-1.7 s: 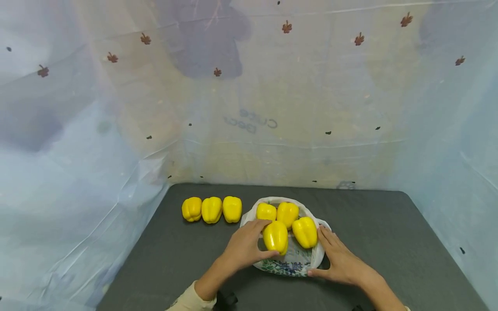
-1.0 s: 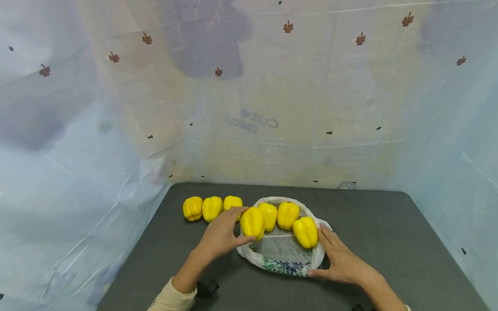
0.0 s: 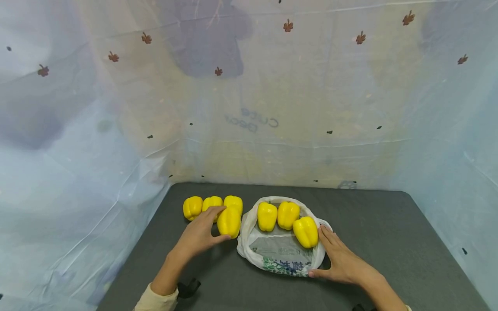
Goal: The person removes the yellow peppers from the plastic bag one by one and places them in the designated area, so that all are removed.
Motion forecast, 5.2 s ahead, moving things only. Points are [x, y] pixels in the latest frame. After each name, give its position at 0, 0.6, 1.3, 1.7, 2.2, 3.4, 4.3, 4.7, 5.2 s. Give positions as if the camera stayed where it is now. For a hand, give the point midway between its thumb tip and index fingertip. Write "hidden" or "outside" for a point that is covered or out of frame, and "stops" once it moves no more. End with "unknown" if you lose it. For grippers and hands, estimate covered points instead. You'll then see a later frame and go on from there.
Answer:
yellow bell pepper: [229, 223] [227, 232] [230, 234] [229, 235] stops
left hand: [225, 224] [224, 232] [226, 235] [225, 235] [230, 232] [276, 230] [299, 235] [302, 234] [303, 232]

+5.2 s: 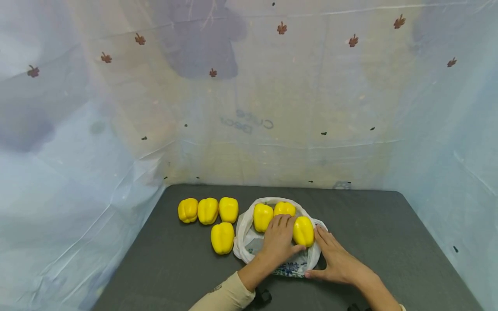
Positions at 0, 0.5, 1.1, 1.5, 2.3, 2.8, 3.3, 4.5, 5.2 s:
yellow bell pepper: [303, 232] [303, 232] [299, 235] [291, 234] [268, 229] [251, 225] [238, 224] [205, 223] [196, 227]
left hand: [298, 233] [299, 232] [295, 235] [287, 235] [263, 230] [246, 227] [232, 226] [198, 224] [189, 228]

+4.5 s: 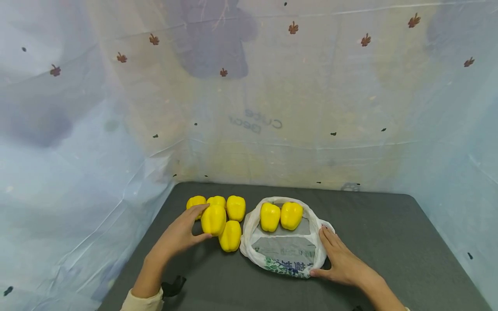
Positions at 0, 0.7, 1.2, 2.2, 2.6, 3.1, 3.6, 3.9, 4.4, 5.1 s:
yellow bell pepper: [213, 220] [204, 224] [205, 230] stops
left hand: [206, 221] [197, 225] [199, 230] [200, 233] [201, 232] [211, 226] [230, 223] [241, 222] [255, 220] [267, 218]

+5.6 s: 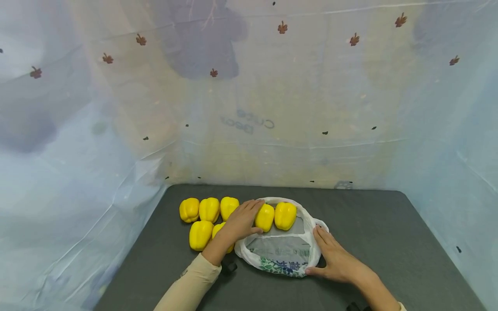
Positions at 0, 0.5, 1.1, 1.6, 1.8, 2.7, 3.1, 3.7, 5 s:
yellow bell pepper: [265, 218] [264, 218] [264, 220] [264, 221] [263, 221] [256, 220] [248, 220] [234, 220] [200, 220]
left hand: [260, 217] [260, 216] [260, 219] [259, 220] [258, 220] [251, 220] [243, 221] [227, 221] [194, 221]

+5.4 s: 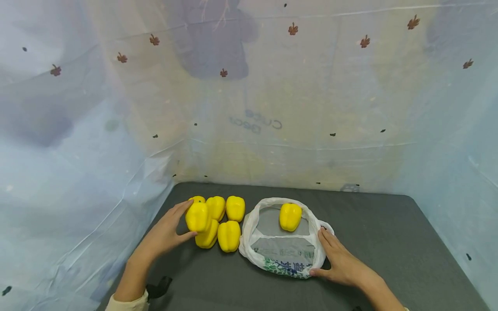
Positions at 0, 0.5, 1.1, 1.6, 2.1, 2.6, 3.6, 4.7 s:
yellow bell pepper: [198, 218] [188, 219] [182, 223] [184, 229] stops
left hand: [191, 218] [181, 219] [175, 224] [177, 229] [179, 230] [179, 230] [189, 222] [232, 217]

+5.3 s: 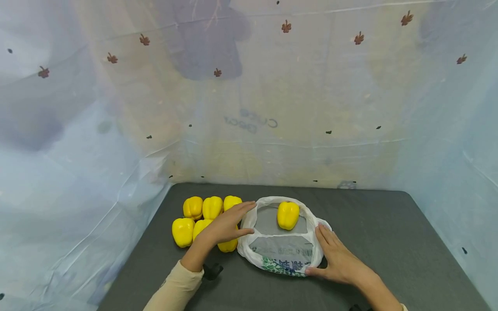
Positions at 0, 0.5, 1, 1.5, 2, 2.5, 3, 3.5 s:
left hand: [252, 218] [265, 219] [276, 217] [281, 216] [284, 215] [284, 215] [284, 216] [279, 217]

